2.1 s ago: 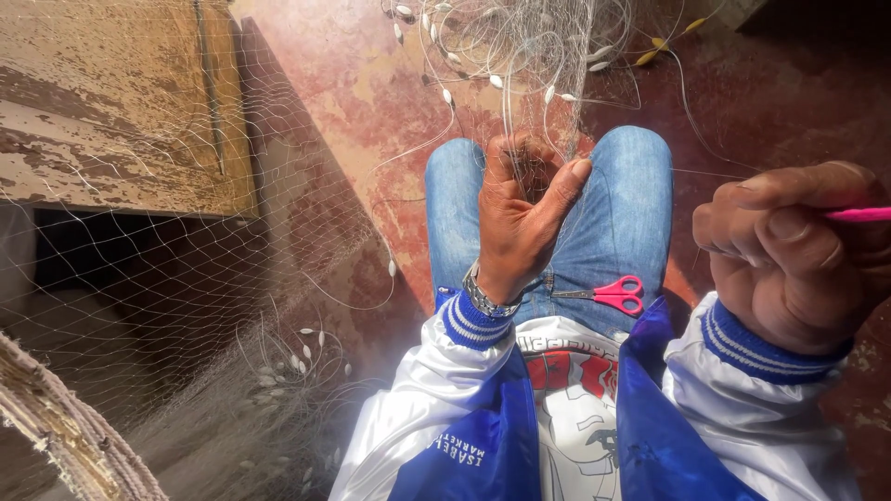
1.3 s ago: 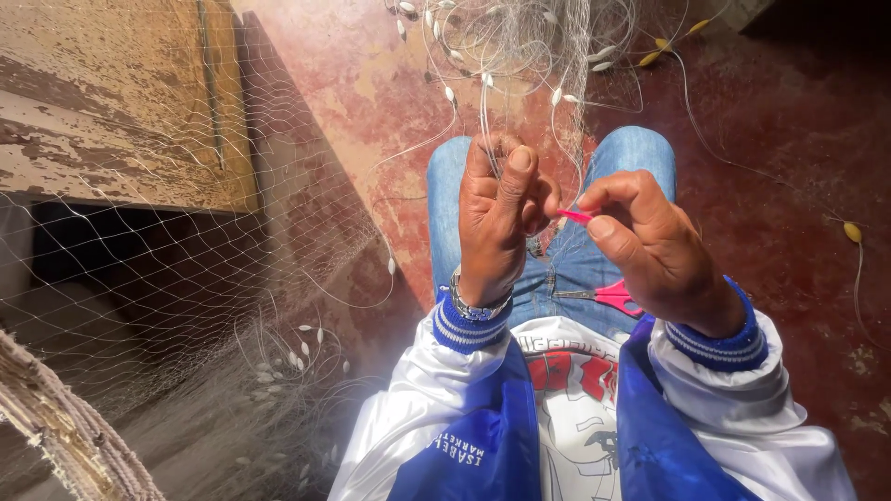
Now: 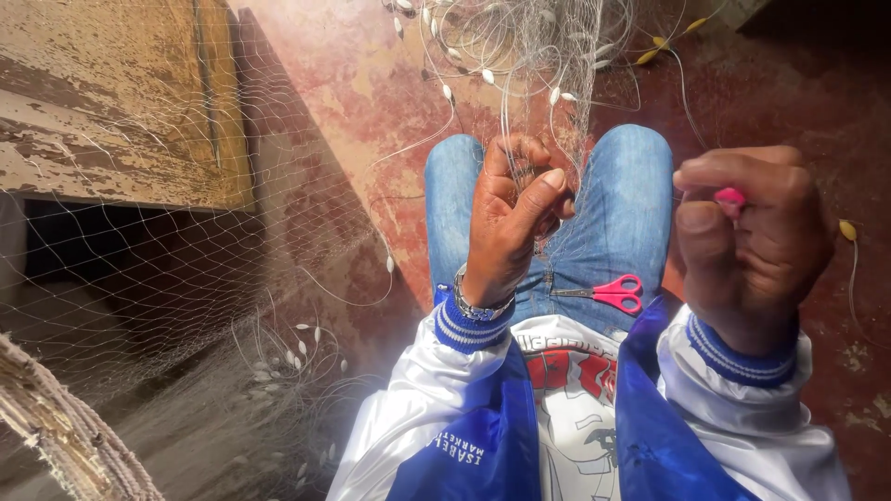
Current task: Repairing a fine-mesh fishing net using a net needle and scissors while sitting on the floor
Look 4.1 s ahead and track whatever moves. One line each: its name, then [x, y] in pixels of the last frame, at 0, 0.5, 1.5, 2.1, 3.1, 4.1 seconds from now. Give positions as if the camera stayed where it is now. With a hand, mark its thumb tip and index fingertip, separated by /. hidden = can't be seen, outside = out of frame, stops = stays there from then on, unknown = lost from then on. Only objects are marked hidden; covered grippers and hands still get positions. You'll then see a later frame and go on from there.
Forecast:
pink net needle: [729, 199] [727, 260] [834, 295] [625, 176] [739, 192] [625, 99]
fine-mesh fishing net with floats: [557, 90] [560, 92] [563, 91] [565, 88] [603, 70] [567, 79]
left hand: [560, 175]/[541, 162] [563, 175]/[539, 162] [588, 181]/[548, 161] [545, 169]/[538, 158] [511, 122]/[507, 118] [545, 157]/[519, 154]
right hand: [703, 206]/[702, 182] [683, 256]/[661, 250] [759, 283]/[723, 266] [599, 185]/[581, 179] [708, 197]/[707, 198] [644, 105]/[643, 84]

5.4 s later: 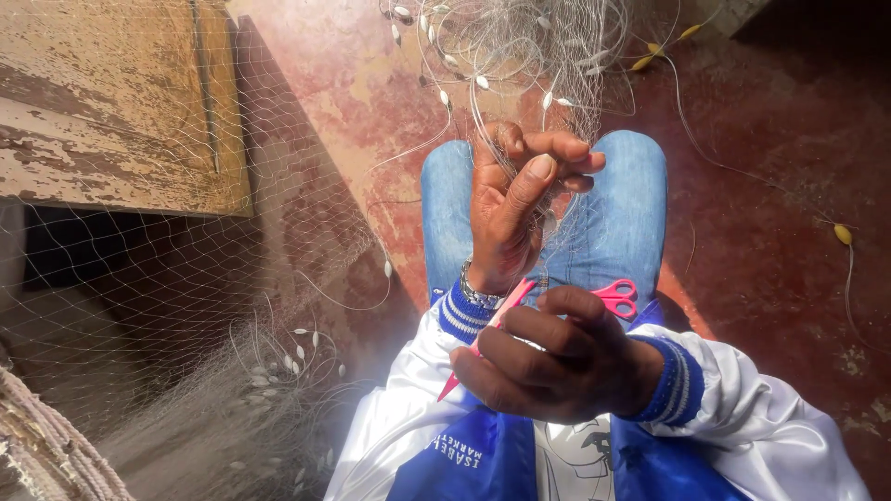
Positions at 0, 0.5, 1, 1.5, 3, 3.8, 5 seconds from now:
pink net needle: [490, 331] [515, 336] [592, 194] [591, 184] [619, 212] [638, 224] [773, 266]
right hand: [469, 353]/[462, 354] [528, 328]/[517, 313] [611, 198]/[603, 187] [612, 187]/[607, 177] [605, 229]/[632, 169] [607, 250]/[592, 201] [690, 281]/[688, 219]

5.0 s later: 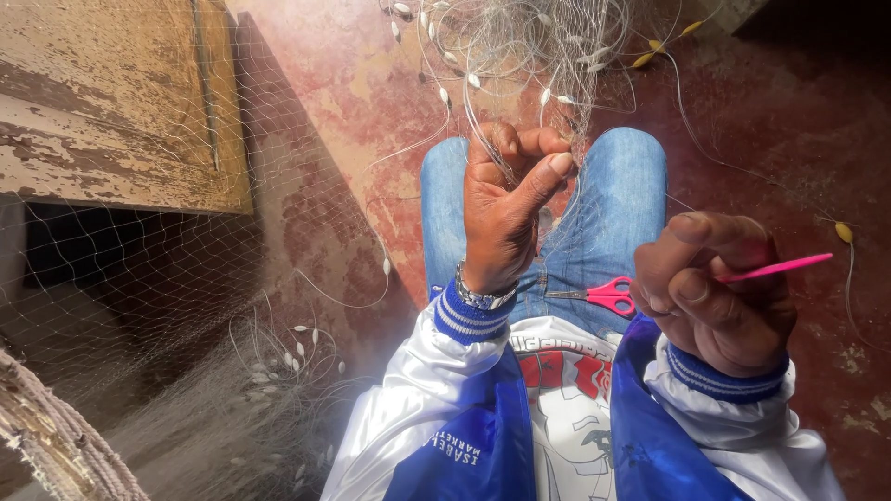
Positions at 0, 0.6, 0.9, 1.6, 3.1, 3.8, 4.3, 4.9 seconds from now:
pink net needle: [774, 269] [574, 244] [580, 161] [553, 170] [803, 235] [591, 177] [547, 182] [550, 191]
fine-mesh fishing net with floats: [561, 86] [557, 86] [559, 88] [560, 87] [559, 92] [555, 83] [533, 64] [504, 38]
left hand: [562, 165]/[515, 153] [531, 146]/[512, 155] [525, 144]/[510, 157] [551, 153]/[524, 166] [570, 167]/[519, 154] [564, 169]/[555, 147] [504, 155]/[510, 148] [515, 154]/[525, 151]
right hand: [690, 283]/[688, 221] [583, 252]/[546, 218] [587, 162]/[576, 151] [557, 182]/[555, 146] [734, 240]/[716, 205] [608, 185]/[616, 175] [625, 244]/[639, 231] [568, 306]/[565, 296]

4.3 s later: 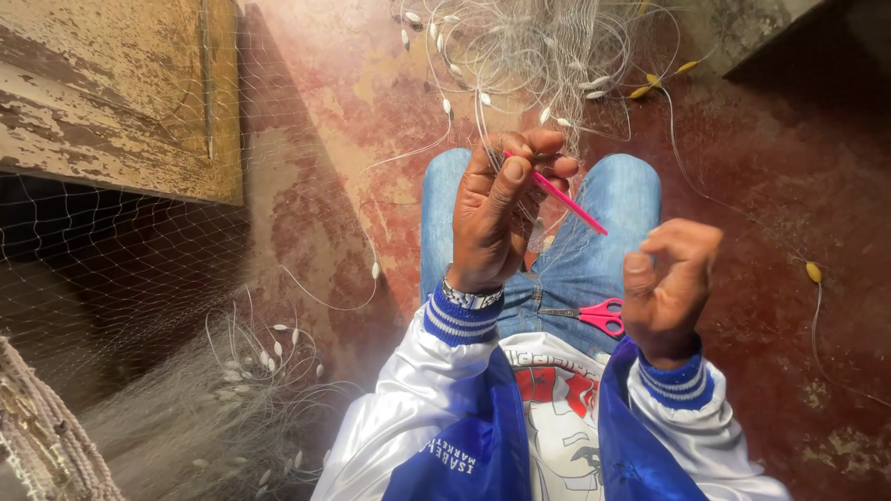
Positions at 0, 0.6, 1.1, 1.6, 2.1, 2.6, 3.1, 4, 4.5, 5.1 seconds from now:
pink net needle: [560, 196] [563, 205] [583, 212] [586, 219] [592, 220] [593, 219] [590, 217] stops
pink-handled scissors: [590, 315] hidden hidden [648, 186] [629, 173] [629, 171] [630, 178] [627, 181] [626, 167] [645, 159]
fine-mesh fishing net with floats: [557, 84] [533, 56] [560, 70] [574, 77] [575, 83] [576, 79] [573, 78] [560, 83] stops
left hand: [521, 167]/[526, 160] [532, 167]/[541, 165] [557, 175]/[564, 171] [560, 182]/[569, 177] [568, 182]/[573, 177] [566, 175]/[576, 169] [563, 174]/[572, 167] [554, 180]/[560, 173] [552, 177]/[559, 170] [564, 184]/[570, 177]
right hand: [626, 262]/[638, 251] [557, 321]/[555, 311] [704, 222]/[686, 209] [644, 182]/[650, 176] [641, 183]/[644, 167] [648, 176]/[638, 170] [643, 179]/[639, 171] [632, 174]/[633, 158] [648, 169]/[645, 158] [643, 144]/[653, 136]

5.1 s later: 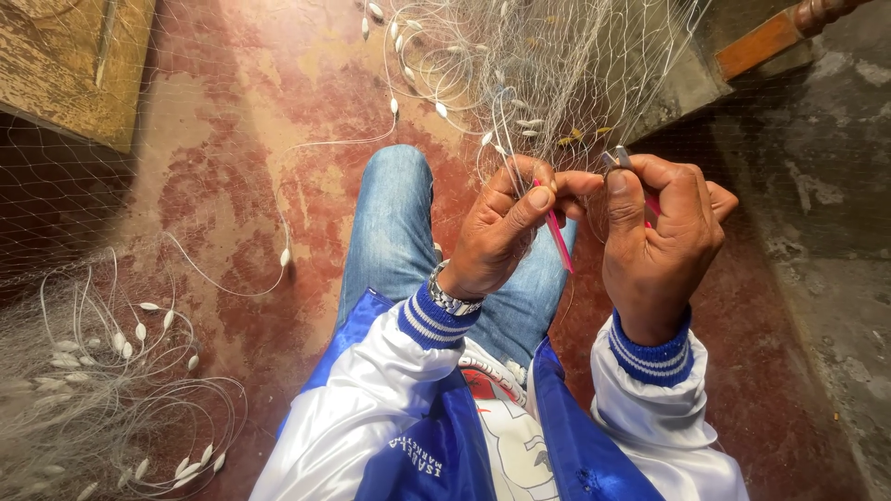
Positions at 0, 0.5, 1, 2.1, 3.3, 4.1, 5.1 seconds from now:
pink net needle: [555, 231] [555, 227] [552, 224] [528, 198] [501, 231] [616, 253] [617, 286]
pink-handled scissors: [635, 184] [636, 179] [632, 176] [561, 243] [483, 277] [570, 278] [573, 298]
fine-mesh fishing net with floats: [564, 95] [562, 92] [559, 92] [545, 65] [518, 78] [588, 148] [592, 173]
left hand: [545, 196]/[550, 191] [546, 196]/[550, 192] [558, 196]/[556, 197] [514, 160]/[521, 146] [359, 211]/[372, 190] [298, 130]/[313, 137] [313, 133]/[317, 150]
right hand: [624, 173]/[628, 170] [628, 170]/[631, 168] [623, 164]/[629, 163] [536, 223]/[534, 210] [487, 221]/[478, 241] [607, 244]/[600, 243] [612, 265]/[599, 282]

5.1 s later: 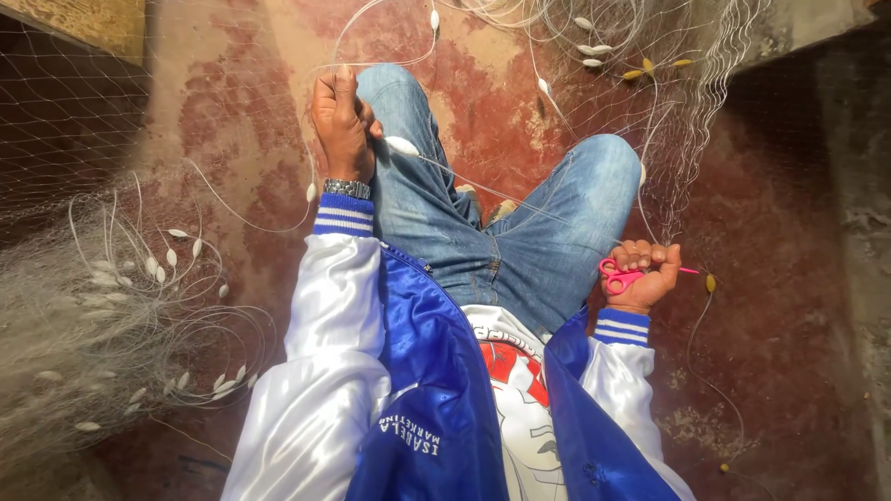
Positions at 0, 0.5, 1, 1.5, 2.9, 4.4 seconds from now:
pink net needle: [678, 269] [672, 274] [602, 215] [616, 222] [625, 212] [581, 209]
pink-handled scissors: [624, 276] [620, 282] [551, 256] [568, 263] [575, 253] [547, 254]
fine-mesh fishing net with floats: [682, 139] [665, 153] [636, 119] [629, 134] [633, 152] [616, 152]
left hand: [343, 68]/[348, 89] [337, 67]/[344, 87] [466, 156]/[461, 141] [479, 153]/[483, 150] [459, 139]/[477, 134] [519, 180]/[521, 185]
right hand: [676, 245]/[657, 261] [669, 250]/[652, 265] [586, 202]/[566, 213] [607, 212]/[585, 216] [599, 205]/[584, 208] [555, 205]/[536, 210]

